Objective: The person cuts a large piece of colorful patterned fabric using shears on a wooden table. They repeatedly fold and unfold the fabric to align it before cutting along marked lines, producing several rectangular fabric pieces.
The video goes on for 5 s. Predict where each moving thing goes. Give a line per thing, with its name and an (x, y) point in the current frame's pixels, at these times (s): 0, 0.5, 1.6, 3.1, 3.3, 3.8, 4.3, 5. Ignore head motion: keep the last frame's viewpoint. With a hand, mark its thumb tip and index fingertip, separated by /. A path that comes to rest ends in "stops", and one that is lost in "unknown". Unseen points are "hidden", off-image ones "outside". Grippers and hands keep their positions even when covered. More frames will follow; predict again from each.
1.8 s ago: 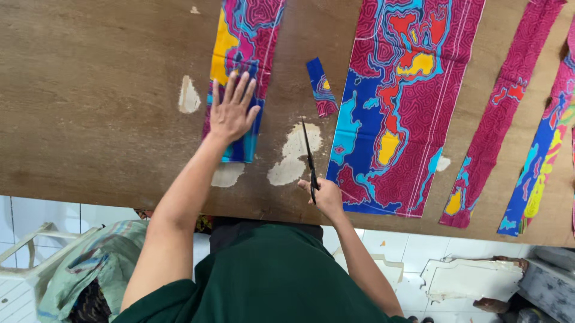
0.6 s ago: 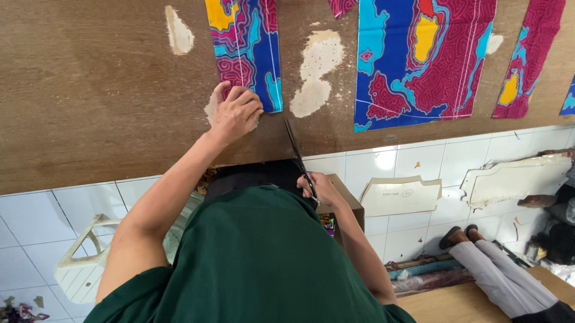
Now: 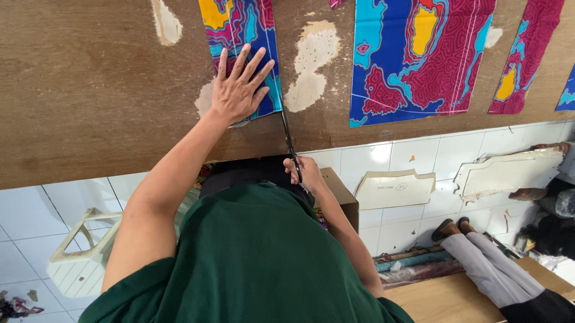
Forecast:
black tailor's shears: (293, 153) (291, 143) (279, 104) (254, 13) (255, 3) outside outside outside
left hand: (268, 89)/(272, 61) (267, 90)/(265, 56) (251, 19)/outside (242, 8)/outside (242, 6)/outside outside (241, 4)/outside (238, 6)/outside
right hand: (286, 158)/(289, 171) (282, 149)/(287, 162) (269, 111)/(277, 130) (245, 23)/(252, 54) (243, 12)/(252, 45) outside/(245, 13) outside outside

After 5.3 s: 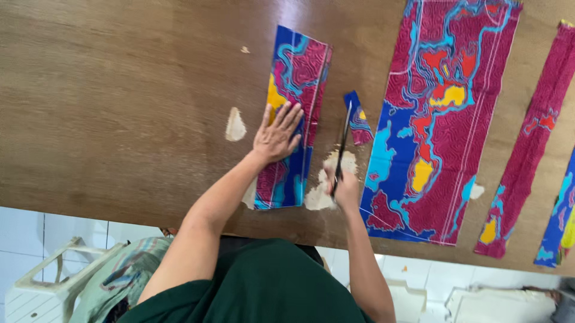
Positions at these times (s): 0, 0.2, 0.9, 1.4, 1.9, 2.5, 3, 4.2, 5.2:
black tailor's shears: (341, 153) (331, 202) (311, 233) (309, 240) (308, 237) (306, 228) (309, 214) (303, 156) (309, 114)
left hand: (299, 138)/(299, 111) (299, 128)/(300, 105) (291, 219)/(294, 222) (303, 200)/(302, 207) (303, 202)/(301, 217) (304, 196)/(303, 201) (303, 194)/(301, 200) (284, 194)/(282, 199) (283, 190)/(282, 196)
right hand: (326, 168)/(326, 181) (320, 210)/(323, 222) (306, 250)/(302, 259) (303, 260)/(298, 269) (301, 251)/(296, 261) (299, 244)/(298, 259) (303, 220)/(300, 235) (297, 170)/(295, 186) (305, 122)/(301, 143)

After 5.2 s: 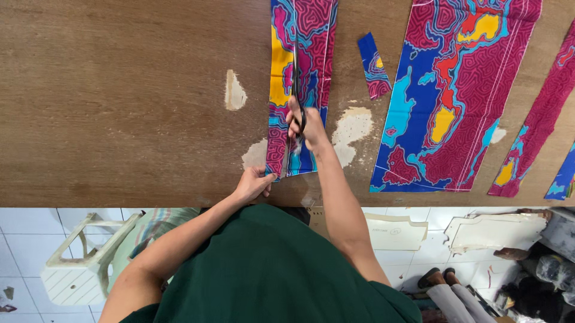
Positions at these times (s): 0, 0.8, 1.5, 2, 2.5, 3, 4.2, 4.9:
black tailor's shears: (296, 90) (304, 50) (303, 38) (241, 153) (252, 147) (287, 173) stops
narrow blue and magenta fabric piece: (311, 81) (311, 81) (311, 81) (311, 81) (311, 81) (311, 81) (341, 99) (320, 173)
yellow, blue and pink fabric strip: (280, 81) (285, 81) (284, 83) (208, 114) (181, 243) (213, 242) hidden hidden
left hand: (275, 174)/(274, 180) (274, 179)/(274, 184) (271, 180)/(271, 186) (158, 188)/(161, 187) (186, 258)/(180, 249) (221, 246)/(212, 246) (278, 214)/(279, 211) (321, 183)/(327, 176)
right hand: (292, 101)/(290, 123) (301, 67)/(298, 92) (298, 50)/(298, 74) (253, 145)/(273, 154) (252, 144)/(270, 134) (349, 86)/(374, 70) (321, 169)/(328, 149) (327, 234)/(351, 209)

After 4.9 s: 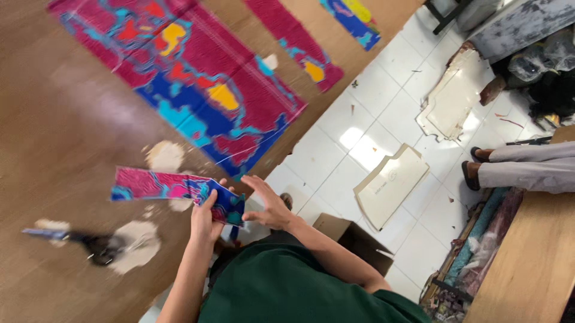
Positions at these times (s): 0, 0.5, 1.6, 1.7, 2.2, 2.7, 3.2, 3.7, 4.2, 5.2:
black tailor's shears: (85, 240) (85, 240) (85, 240) (85, 240) (85, 240) (85, 240) (85, 240) outside (58, 77) (292, 54)
narrow blue and magenta fabric piece: (184, 188) (299, 148) outside outside stops
left hand: (213, 193)/(216, 183) (249, 122)/(249, 115) outside outside (233, 131)/(227, 129) (197, 124)/(174, 110) (84, 171)/(73, 175) (11, 185)/outside (127, 108)/(138, 104) (262, 86)/(268, 82)
right hand: (240, 224)/(239, 188) (328, 174)/(330, 174) (435, 69)/(436, 66) (432, 62)/(438, 57) (350, 8)/outside (238, 131)/(221, 109) (155, 85)/(137, 66) (229, 97)/(225, 88) (207, 105)/(202, 105) (305, 51)/(312, 44)

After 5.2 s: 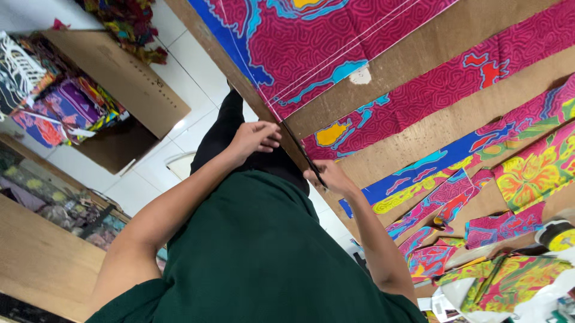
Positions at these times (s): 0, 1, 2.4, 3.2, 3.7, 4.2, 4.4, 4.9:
black tailor's shears: (305, 157) (299, 151) (283, 117) (280, 95) (267, 73) (254, 42) (252, 36) (249, 13)
left hand: (272, 126)/(278, 130) (275, 119)/(277, 123) (226, 100)/(228, 101) (239, 31)/outside (239, 28)/outside (239, 24)/outside (238, 25)/outside (237, 24)/outside
right hand: (306, 174)/(313, 179) (298, 166)/(307, 174) (282, 134)/(293, 147) (277, 114)/(286, 127) (264, 92)/(271, 109) (254, 69)/(260, 88) (251, 64)/(258, 83) (249, 37)/(257, 61)

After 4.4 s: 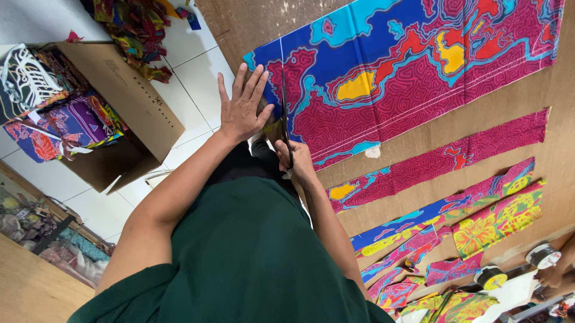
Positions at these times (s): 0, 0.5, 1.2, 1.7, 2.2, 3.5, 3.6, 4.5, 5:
black tailor's shears: (285, 121) (287, 106) (308, 145) (343, 163) (373, 152) (299, 197) (308, 200) (358, 168) (377, 186)
large patterned fabric panel: (400, 74) (400, 74) (400, 74) (376, 59) (302, 10) (339, 33) (343, 35) (375, 41) (375, 38)
tapered blue fabric offcut: (266, 75) (266, 75) (137, 42) hidden hidden hidden hidden hidden hidden
left hand: (272, 107)/(265, 73) (271, 106)/(265, 71) (146, 49)/(143, 47) (287, 124)/(300, 122) outside unknown
right hand: (278, 140)/(280, 154) (281, 121)/(283, 137) (298, 163)/(304, 172) (327, 174)/(324, 182) (358, 159)/(355, 166) (284, 198)/(282, 200) (292, 201)/(290, 203) (344, 188)/(348, 195) (365, 196)/(362, 200)

